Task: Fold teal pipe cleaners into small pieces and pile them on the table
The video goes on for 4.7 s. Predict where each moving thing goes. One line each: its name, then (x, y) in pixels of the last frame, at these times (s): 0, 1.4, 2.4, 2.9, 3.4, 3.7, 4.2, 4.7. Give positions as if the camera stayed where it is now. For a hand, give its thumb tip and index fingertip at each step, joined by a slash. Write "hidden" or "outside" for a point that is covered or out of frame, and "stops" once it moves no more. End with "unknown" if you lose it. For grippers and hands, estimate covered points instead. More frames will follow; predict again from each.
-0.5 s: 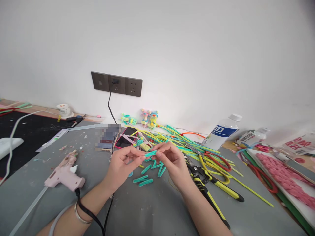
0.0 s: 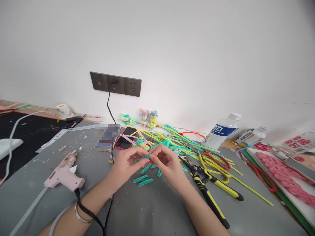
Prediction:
folded teal pipe cleaner: (145, 170) (145, 170) (145, 170) (145, 170) (144, 169) (147, 158) (145, 157) (150, 161)
left hand: (148, 159)/(148, 157) (146, 155)/(146, 157) (146, 158)/(142, 159) (143, 154)/(142, 157) (143, 155)/(144, 155) (142, 156)/(144, 157) (145, 158)/(148, 155) (144, 158)/(146, 159)
right hand: (150, 154)/(154, 160) (149, 155)/(147, 155) (148, 158)/(148, 161) (150, 157)/(147, 153) (152, 167)/(150, 170) (154, 157)/(153, 158) (150, 158)/(149, 159) (161, 156)/(159, 155)

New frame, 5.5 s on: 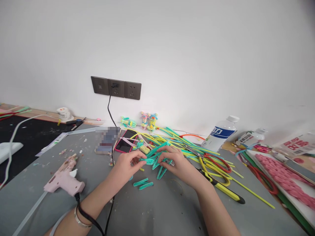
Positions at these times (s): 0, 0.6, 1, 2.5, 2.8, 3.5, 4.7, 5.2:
folded teal pipe cleaner: (148, 161) (146, 162) (146, 162) (149, 162) (149, 162) (149, 162) (148, 177) (147, 176)
folded teal pipe cleaner: (150, 163) (148, 163) (148, 164) (150, 160) (150, 160) (150, 160) (153, 162) (145, 170)
left hand: (146, 160)/(146, 162) (146, 164)/(147, 163) (146, 165)/(148, 165) (143, 159)/(145, 162) (144, 159)/(146, 161) (144, 159)/(146, 162) (147, 171)/(146, 175) (149, 160)/(142, 170)
right hand: (160, 162)/(159, 167) (153, 161)/(154, 165) (153, 161)/(154, 166) (152, 159)/(154, 166) (152, 159)/(156, 167) (151, 160)/(156, 168) (159, 154)/(157, 158) (151, 160)/(148, 164)

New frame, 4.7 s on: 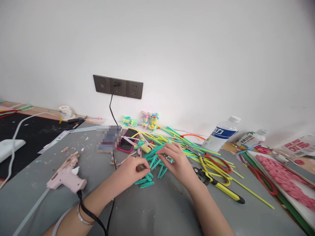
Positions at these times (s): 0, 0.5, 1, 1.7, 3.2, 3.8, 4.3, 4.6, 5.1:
folded teal pipe cleaner: (155, 161) (146, 169) (146, 168) (147, 168) (145, 156) (145, 154) (151, 158) (149, 172) (145, 183)
left hand: (148, 170)/(147, 173) (150, 159)/(144, 168) (150, 160)/(145, 168) (151, 160)/(146, 166) (145, 152)/(143, 158) (144, 150)/(141, 154) (152, 161)/(149, 161) (154, 164)/(153, 175) (151, 177)/(149, 183)
right hand: (160, 153)/(158, 157) (152, 159)/(150, 163) (153, 157)/(151, 161) (153, 159)/(151, 162) (149, 158)/(146, 162) (150, 158)/(148, 162) (155, 156)/(155, 159) (154, 164)/(157, 167) (152, 173)/(153, 173)

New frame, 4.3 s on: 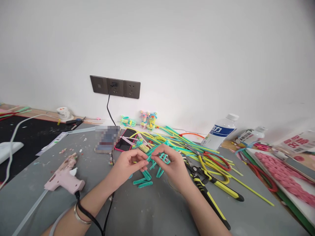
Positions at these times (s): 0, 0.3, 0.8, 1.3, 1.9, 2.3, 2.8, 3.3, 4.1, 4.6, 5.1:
folded teal pipe cleaner: (149, 157) (146, 172) (143, 183) (143, 185) (143, 180) (143, 175) (143, 166) (145, 163) (147, 156) (147, 158) (147, 162)
left hand: (150, 161)/(148, 161) (151, 164)/(151, 175) (148, 177)/(147, 183) (152, 176)/(148, 182) (152, 169)/(149, 174) (152, 164)/(144, 168) (148, 155)/(143, 164) (145, 152)/(142, 159) (144, 153)/(143, 157) (145, 154)/(144, 157) (146, 158)/(146, 162)
right hand: (153, 156)/(153, 158) (152, 163)/(154, 167) (150, 172)/(150, 173) (150, 173)/(150, 173) (150, 166)/(148, 168) (150, 159)/(152, 162) (147, 161)/(150, 165) (146, 162)/(145, 163) (150, 157)/(152, 160) (149, 159)/(152, 160) (146, 166)/(146, 169)

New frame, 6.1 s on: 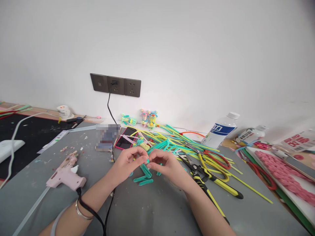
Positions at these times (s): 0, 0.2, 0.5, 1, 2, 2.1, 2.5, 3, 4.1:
folded teal pipe cleaner: (148, 161) (150, 166) (149, 163) (151, 153) (150, 160) (150, 161) (150, 161) (148, 161) (148, 155)
right hand: (145, 166)/(148, 166) (149, 170)/(152, 170) (152, 167)/(151, 167) (152, 157)/(153, 159) (152, 166)/(155, 168) (151, 167)/(155, 169) (150, 166)/(155, 170) (150, 165)/(154, 166) (149, 158)/(151, 157)

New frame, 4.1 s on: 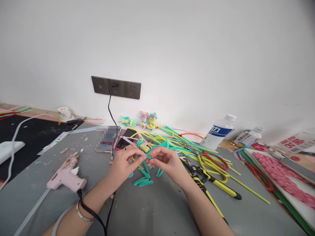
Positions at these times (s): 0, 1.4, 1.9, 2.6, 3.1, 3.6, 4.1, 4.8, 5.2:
folded teal pipe cleaner: (148, 157) (148, 157) (149, 158) (147, 157) (147, 157) (147, 158) (148, 165) (146, 171) (146, 171)
short teal pipe cleaner: hidden (155, 164) (156, 155) (147, 154) (148, 154) (148, 156) (150, 163) (151, 160) (149, 153)
left hand: (143, 155)/(145, 159) (143, 157)/(146, 159) (146, 157)/(146, 158) (145, 156)/(146, 155) (144, 151)/(143, 154) (142, 150)/(141, 154) (147, 154)/(144, 160) (149, 160)/(143, 167) (147, 157)/(148, 160)
right hand: (149, 159)/(151, 158) (159, 160)/(156, 163) (161, 149)/(157, 152) (154, 157)/(151, 161) (155, 157)/(152, 158) (156, 159)/(155, 165) (154, 167)/(155, 175) (157, 157)/(159, 162) (155, 156)/(155, 159)

